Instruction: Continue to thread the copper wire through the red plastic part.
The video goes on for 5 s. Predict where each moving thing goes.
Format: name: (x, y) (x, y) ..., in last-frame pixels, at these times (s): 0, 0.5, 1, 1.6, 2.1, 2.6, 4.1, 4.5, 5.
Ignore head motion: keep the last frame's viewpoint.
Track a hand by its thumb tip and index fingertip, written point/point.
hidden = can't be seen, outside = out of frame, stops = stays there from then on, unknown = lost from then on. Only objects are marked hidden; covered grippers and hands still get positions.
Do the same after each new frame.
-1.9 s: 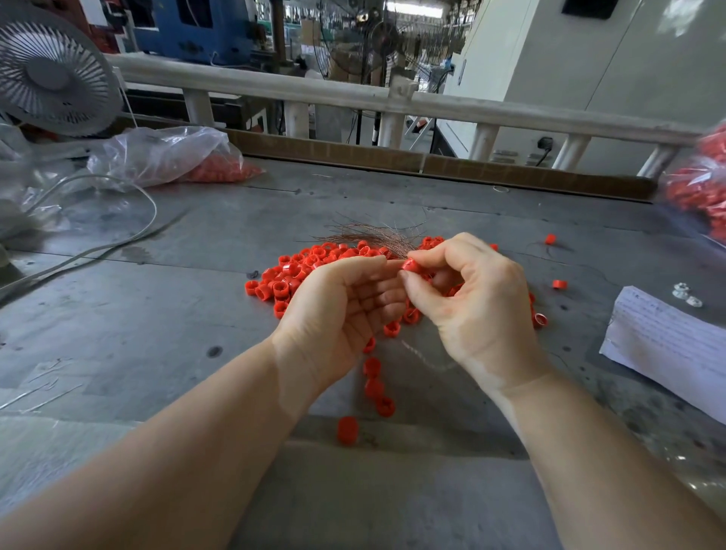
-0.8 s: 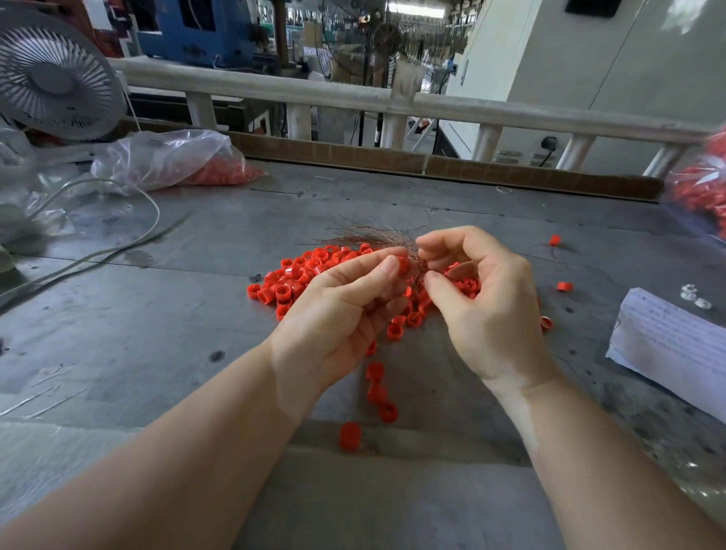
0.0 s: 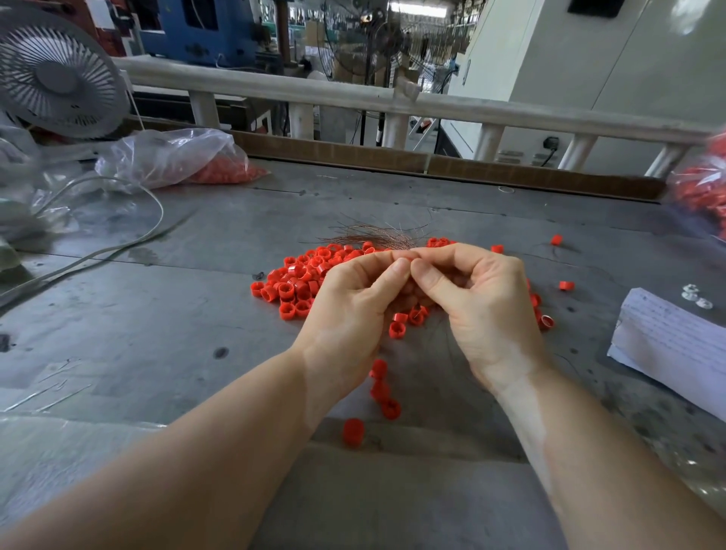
thin copper wire: hidden (446, 326) (446, 327) (439, 336) (439, 336) hidden (420, 382) (428, 381) (446, 382)
left hand: (411, 261)/(434, 262) (404, 258)/(433, 249) (405, 260)/(434, 250) (404, 258)/(432, 253) (409, 258)/(435, 257) (404, 260)/(424, 260) (402, 278)/(425, 255) (405, 267)/(419, 257) (404, 269)/(416, 258)
right hand: (408, 259)/(398, 252) (421, 250)/(402, 248) (419, 248)/(404, 251) (411, 263)/(405, 250) (408, 265)/(405, 252) (409, 268)/(403, 236) (410, 260)/(412, 247) (416, 259)/(411, 251) (416, 261)/(412, 257)

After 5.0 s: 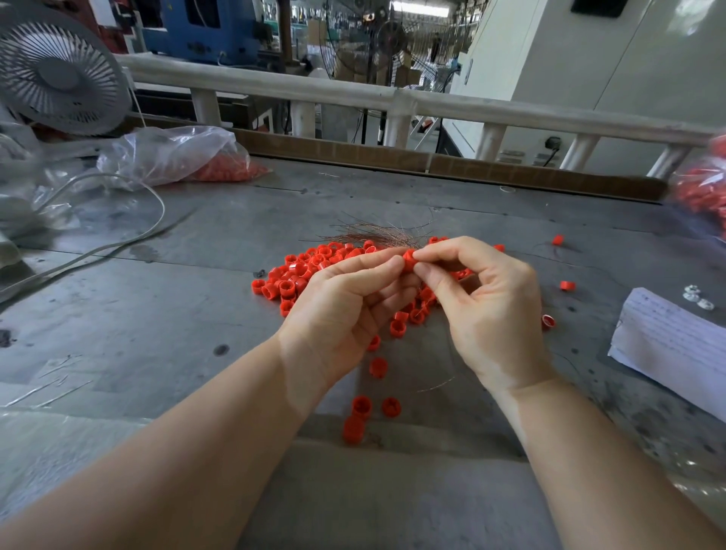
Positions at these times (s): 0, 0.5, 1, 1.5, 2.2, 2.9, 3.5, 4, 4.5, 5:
red plastic cap: (408, 260) (412, 257) (410, 259) (407, 260) (413, 263) (411, 267) (412, 269) (410, 271) (411, 273) (414, 275)
left hand: (406, 268)/(418, 256) (402, 269)/(423, 253) (406, 269)/(421, 256) (402, 266)/(414, 255) (408, 271)/(429, 257) (406, 273)/(423, 266) (407, 274)/(420, 266) (404, 274)/(418, 267) (409, 276)/(422, 270) (402, 271)/(424, 271)
right hand: (418, 260)/(414, 256) (421, 258)/(417, 255) (420, 258)/(415, 256) (418, 259)/(411, 256) (422, 258)/(418, 262) (423, 265)/(427, 270) (422, 269)/(421, 273) (422, 269)/(419, 271) (410, 282)/(421, 279) (412, 281)/(418, 279)

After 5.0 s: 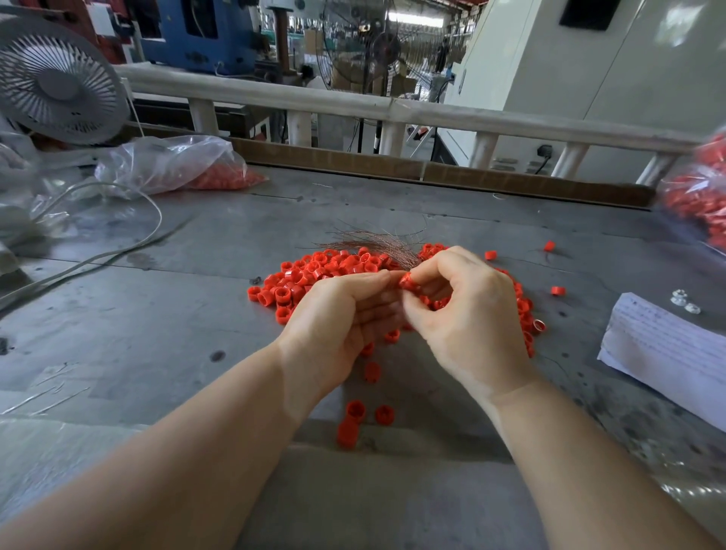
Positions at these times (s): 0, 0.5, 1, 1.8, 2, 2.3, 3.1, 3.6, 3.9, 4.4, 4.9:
red plastic cap: (407, 281) (409, 280) hidden hidden hidden hidden (413, 268) (399, 267) stops
thin copper wire: hidden hidden hidden hidden hidden hidden hidden hidden (437, 371) (445, 379) (444, 384)
left hand: (395, 278)/(416, 277) (402, 273)/(416, 279) (398, 273)/(402, 265) (400, 268)/(419, 262) (401, 269)/(420, 262) (408, 273)/(428, 268) (403, 274)/(434, 254) (398, 276)/(407, 265) (396, 274)/(418, 264) (403, 274)/(412, 262) (397, 275)/(408, 261)
right hand: (405, 288)/(410, 285) (408, 282)/(418, 285) (408, 276)/(398, 275) (404, 267)/(408, 262) (406, 267)/(409, 257) (400, 269)/(389, 268) (416, 254)/(400, 261) (402, 271)/(396, 256) (408, 267)/(402, 249) (407, 266)/(406, 257) (408, 267)/(403, 260)

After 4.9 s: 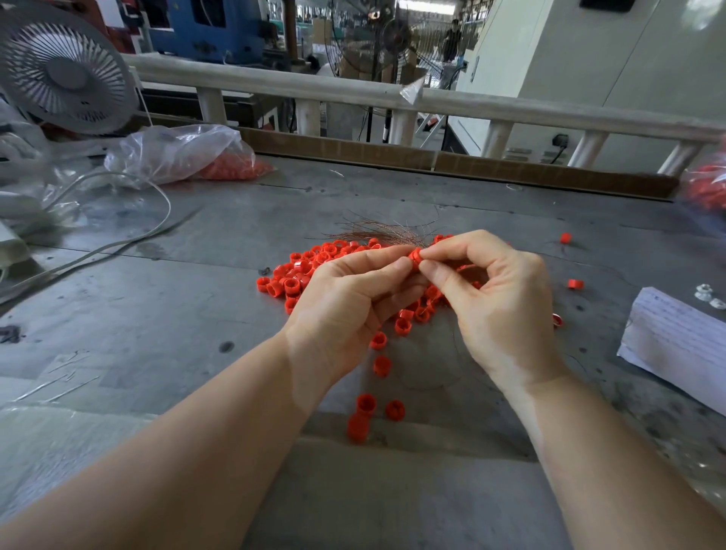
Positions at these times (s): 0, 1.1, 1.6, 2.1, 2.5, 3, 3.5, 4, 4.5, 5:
thin copper wire: (458, 379) (461, 382) (466, 378) (472, 374) (477, 371) (479, 372) (480, 373) (482, 374) (469, 372) (474, 371)
red plastic insert: hidden hidden (429, 245) (430, 245) (435, 240) (435, 243) (433, 245) (435, 243) (436, 263) hidden
right hand: (421, 258)/(417, 251) (420, 256)/(418, 249) (430, 245)/(430, 243) (435, 241)/(431, 244) (438, 241)/(435, 240) (441, 241)/(434, 245) (435, 245)/(432, 245) (437, 244)/(434, 244) (436, 260)/(434, 266) (430, 274)/(419, 270)

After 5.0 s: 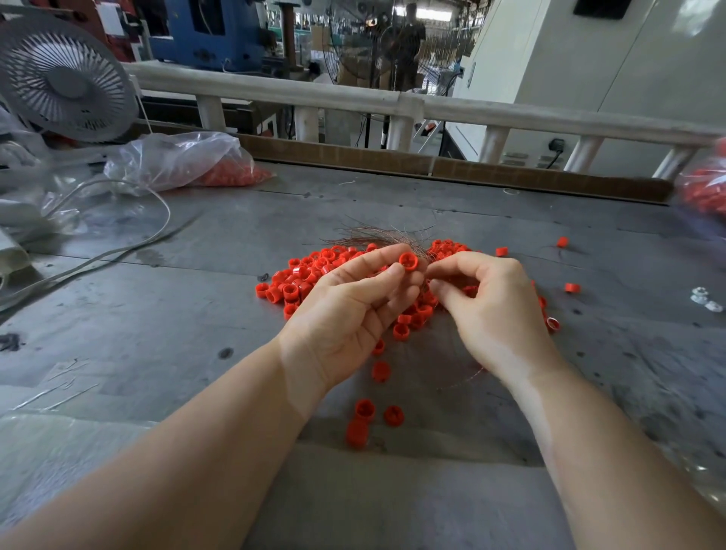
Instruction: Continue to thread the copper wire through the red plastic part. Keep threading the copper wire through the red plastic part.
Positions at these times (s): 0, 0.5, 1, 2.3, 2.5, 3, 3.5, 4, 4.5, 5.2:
thin copper wire: (472, 375) hidden hidden (447, 347) (451, 347) (443, 345) (435, 343) (434, 345) (415, 281) (411, 280)
left hand: (405, 270)/(412, 251) (408, 278)/(418, 260) (409, 276)/(415, 260) (417, 275)/(417, 273) (415, 277)/(417, 276) (405, 285)/(411, 285) (406, 281)/(419, 284) (410, 279)/(422, 278) (404, 280)/(414, 282) (399, 280)/(413, 283)
right hand: (428, 279)/(417, 276) (421, 267)/(404, 251) (419, 273)/(412, 269) (413, 273)/(408, 273) (413, 276)/(409, 274) (413, 286)/(402, 286) (425, 282)/(419, 286) (422, 281)/(414, 282) stops

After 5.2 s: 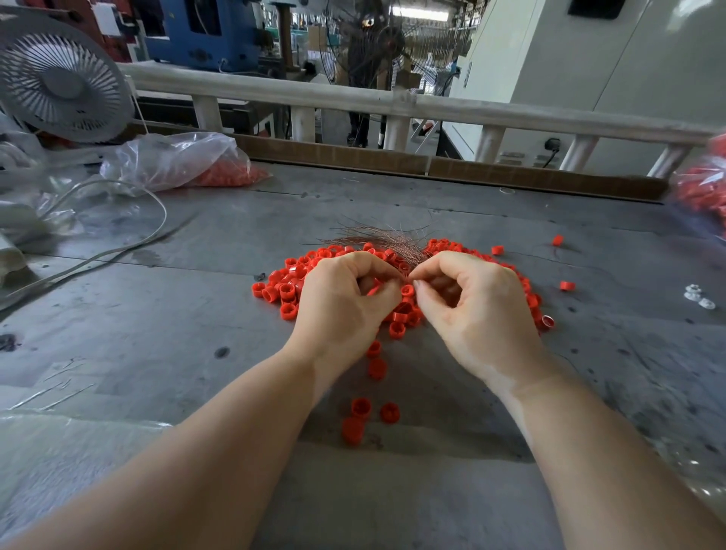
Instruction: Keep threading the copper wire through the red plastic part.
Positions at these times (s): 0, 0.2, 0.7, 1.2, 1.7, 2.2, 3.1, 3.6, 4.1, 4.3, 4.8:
thin copper wire: (407, 279) (405, 280) (410, 275) (407, 280) (409, 273) (408, 277) (411, 275) (408, 285) (406, 294) (430, 280) (409, 281)
left hand: (396, 279)/(410, 282) (394, 283)/(407, 285) (400, 274)/(412, 272) (400, 272)/(403, 279) (384, 267)/(403, 270) (405, 270)/(408, 280) (402, 267)/(409, 275) (403, 285)/(408, 285) (396, 296)/(406, 299) (390, 278)/(400, 288) (404, 280)/(408, 287)
right hand: (418, 280)/(407, 283) (411, 285)/(404, 285) (417, 271)/(413, 283) (407, 279)/(403, 282) (408, 274)/(407, 281) (408, 280)/(404, 282) (416, 277)/(411, 278) (405, 286)/(407, 292) (401, 297)/(408, 301) (429, 277)/(432, 284) (403, 282)/(408, 293)

